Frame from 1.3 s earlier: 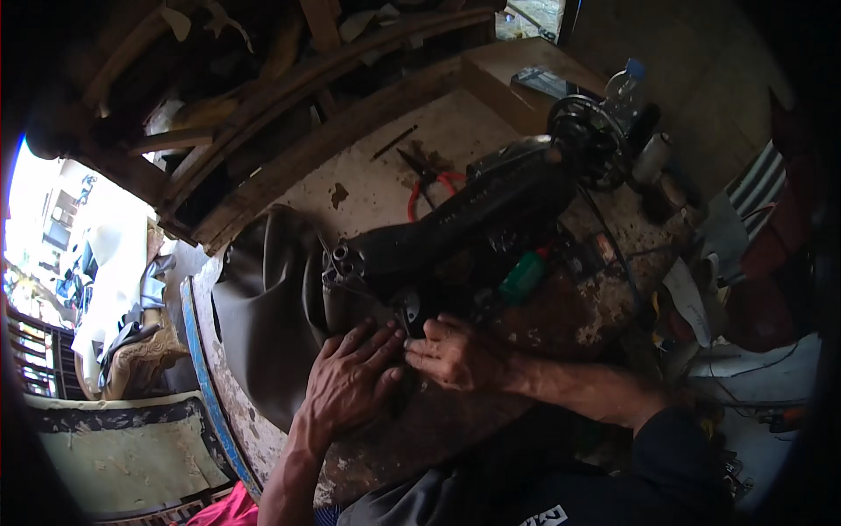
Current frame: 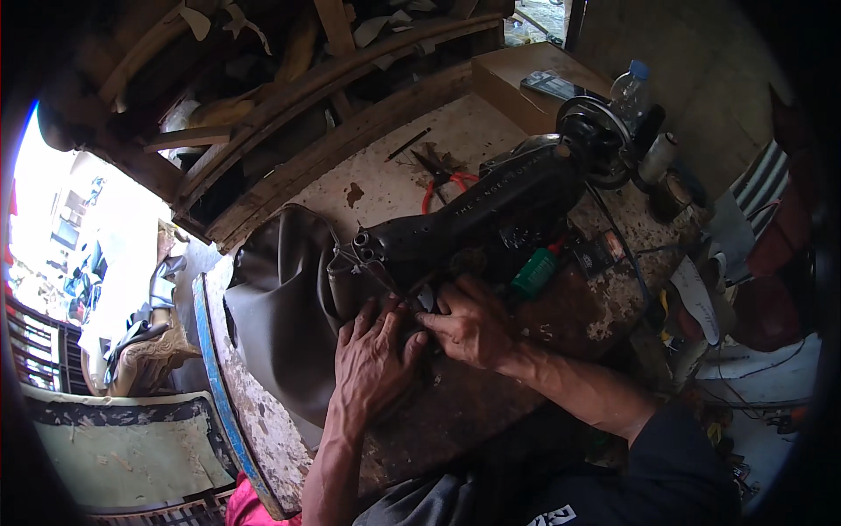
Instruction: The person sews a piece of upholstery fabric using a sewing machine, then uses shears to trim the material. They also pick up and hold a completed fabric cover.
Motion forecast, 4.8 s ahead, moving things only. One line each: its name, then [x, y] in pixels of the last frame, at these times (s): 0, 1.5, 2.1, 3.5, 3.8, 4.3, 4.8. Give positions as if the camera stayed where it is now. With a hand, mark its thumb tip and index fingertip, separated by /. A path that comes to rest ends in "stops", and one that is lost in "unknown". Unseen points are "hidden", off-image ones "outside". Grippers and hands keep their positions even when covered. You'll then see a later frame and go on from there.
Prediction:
gray-brown vinyl upholstery fabric: [292, 305] [302, 293] [309, 305] [317, 314] [296, 298] stops
left hand: [423, 336]/[401, 305] [399, 332]/[377, 312] [406, 343]/[401, 339] [415, 410]/[412, 382] [413, 366]/[411, 333] [412, 362]/[414, 332] [405, 342]/[405, 318]
right hand: [439, 332]/[424, 315] [433, 313]/[422, 297] [419, 318]/[415, 302] [439, 366]/[433, 359] [439, 372]/[426, 354] [443, 365]/[427, 346] [441, 347]/[424, 327]

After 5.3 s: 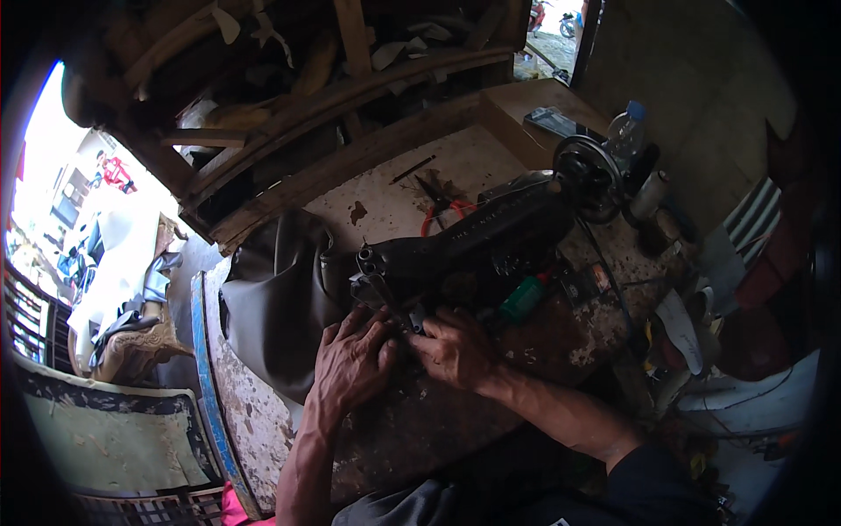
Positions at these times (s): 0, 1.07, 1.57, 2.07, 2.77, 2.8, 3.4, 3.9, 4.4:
gray-brown vinyl upholstery fabric: [286, 300] [292, 301] [286, 316] [285, 318] [283, 322] [282, 322] [298, 318] [309, 319] [297, 321]
left hand: [389, 345]/[387, 326] [374, 335]/[342, 323] [350, 374]/[335, 349] [363, 362]/[352, 346] [369, 352]/[363, 338] [362, 354]/[358, 340] [371, 371]/[362, 353] [370, 428]/[366, 400] [411, 392]/[405, 352]
right hand: [423, 355]/[409, 339] [426, 339]/[424, 336] [395, 344]/[390, 317] [364, 335]/[375, 325] [353, 339]/[356, 329] [355, 339]/[359, 329] [409, 361]/[396, 347] [423, 390]/[417, 381] [421, 396]/[421, 386]

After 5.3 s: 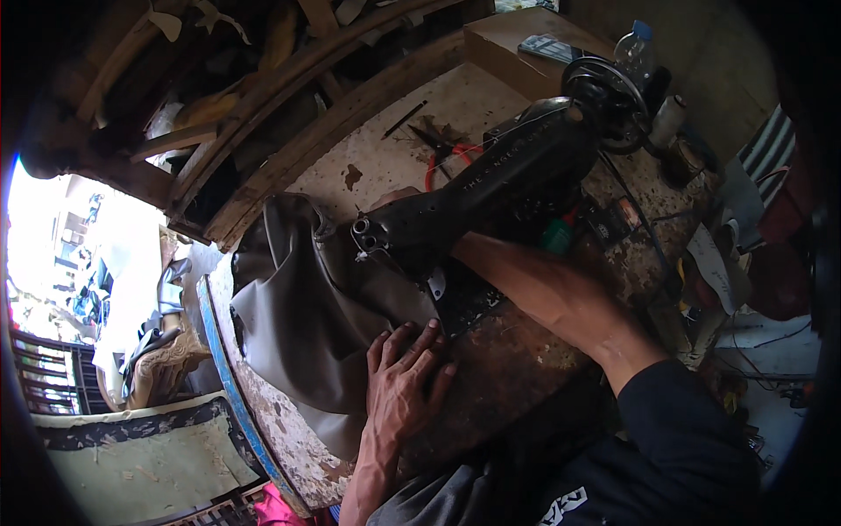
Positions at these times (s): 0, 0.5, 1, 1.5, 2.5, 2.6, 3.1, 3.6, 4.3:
gray-brown vinyl upholstery fabric: [313, 318] [304, 316] [305, 318] [308, 327] [292, 324] [299, 310] [311, 321] [308, 314] [306, 315]
left hand: [449, 367]/[440, 339] [444, 350]/[432, 316] [442, 332]/[424, 301] [420, 362]/[417, 359] [385, 329]/[399, 321] [394, 323]/[405, 313] [412, 339]/[430, 325] [410, 337]/[427, 320] [400, 354]/[415, 334]
right hand: [373, 243]/[370, 234] [353, 230]/[356, 219] [346, 223]/[344, 208] [365, 222]/[366, 208] [403, 307]/[400, 278] [402, 302]/[398, 278] [416, 289]/[417, 281] [417, 293]/[415, 280] [429, 318]/[424, 304]

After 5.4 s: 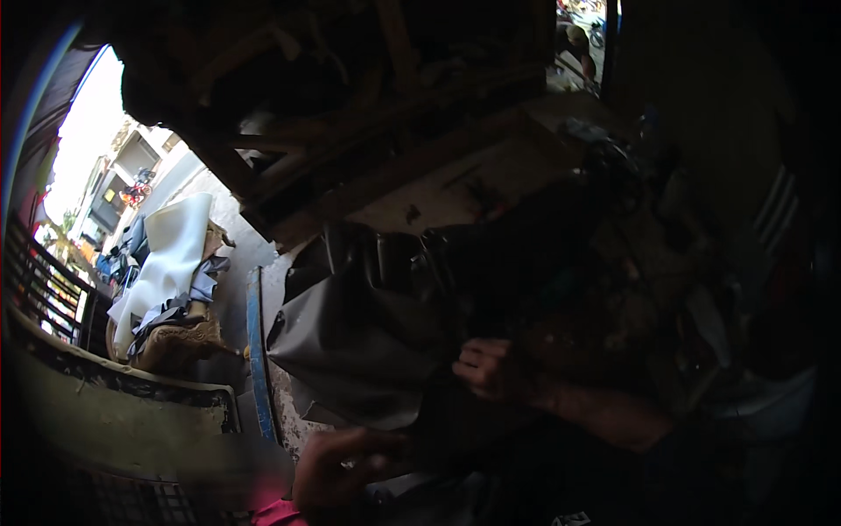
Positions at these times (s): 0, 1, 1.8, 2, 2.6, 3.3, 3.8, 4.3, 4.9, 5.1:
gray-brown vinyl upholstery fabric: [355, 329] [359, 314] [357, 307] [355, 303] [350, 309] [363, 329] [353, 316] [365, 307] [347, 314] [350, 311]
left hand: [398, 445]/[404, 431] [455, 383]/[464, 345] [459, 369]/[466, 333] [457, 368]/[464, 335] [463, 347]/[462, 321] [478, 416]/[461, 440] [447, 366]/[435, 365] [426, 340]/[425, 334] [414, 335]/[431, 326] [400, 342]/[415, 333]
right hand: [475, 379]/[461, 365] [475, 314]/[479, 308] [420, 254]/[420, 252] [415, 249]/[415, 251] [409, 252]/[407, 245] [481, 292]/[482, 276] [448, 346]/[448, 340] [445, 318]/[446, 303] [440, 324]/[443, 311] [442, 322]/[448, 309]

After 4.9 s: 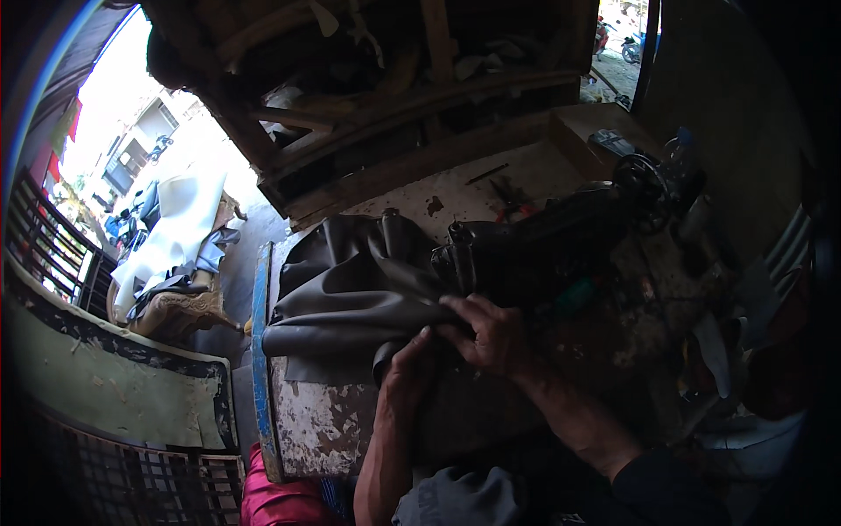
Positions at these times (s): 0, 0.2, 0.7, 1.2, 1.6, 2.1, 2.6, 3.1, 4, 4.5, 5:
gray-brown vinyl upholstery fabric: [355, 300] [358, 297] [368, 306] [364, 312] [380, 305] [368, 313] [368, 310] [375, 318] [356, 317] stops
left hand: [422, 328]/[440, 320] [406, 333]/[423, 325] [457, 320]/[458, 316] [463, 323]/[459, 308] [469, 327]/[461, 309] [448, 315]/[453, 316] [446, 320]/[458, 313] [444, 379]/[435, 361] [470, 380]/[476, 342] [472, 379]/[477, 340] [478, 371]/[479, 329]
right hand: [451, 319]/[456, 306] [453, 318]/[461, 305] [462, 303]/[473, 295] [465, 298]/[472, 287] [466, 301]/[469, 286] [496, 328]/[497, 321] [483, 326]/[477, 308] [485, 352]/[477, 343] [488, 351]/[490, 349] [450, 262]/[451, 262] [439, 255]/[447, 256]

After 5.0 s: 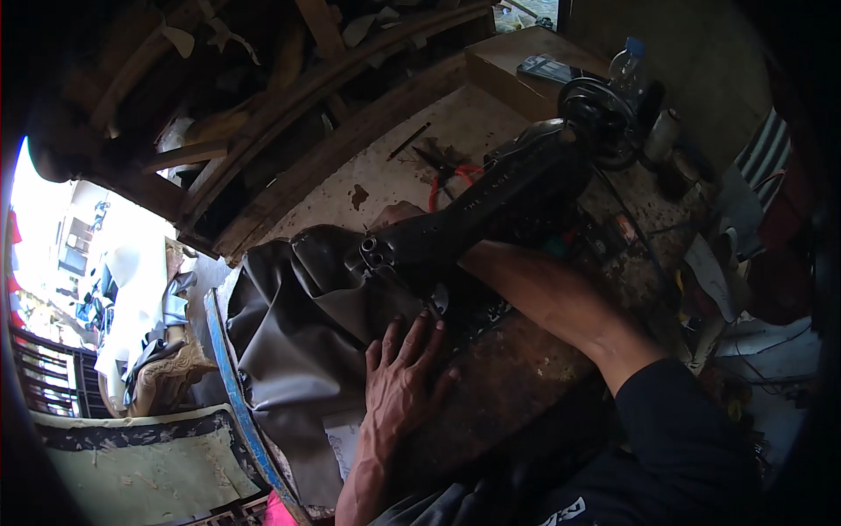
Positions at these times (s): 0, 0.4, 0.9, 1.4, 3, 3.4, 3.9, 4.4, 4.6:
gray-brown vinyl upholstery fabric: [305, 352] [300, 345] [303, 348] [309, 350] [313, 339] [321, 335] [314, 341] [313, 334] [318, 332]
left hand: [453, 371]/[440, 326] [443, 361]/[433, 324] [439, 344]/[432, 314] [439, 346]/[426, 322] [402, 335]/[391, 324] [390, 335]/[391, 331] [362, 339]/[350, 335] [353, 340]/[371, 324] [355, 345]/[377, 335]
right hand: [374, 254]/[383, 251] [359, 250]/[361, 241] [356, 246]/[354, 235] [361, 246]/[358, 234] [413, 317]/[410, 303] [427, 316]/[426, 303] [426, 335]/[414, 323] stops

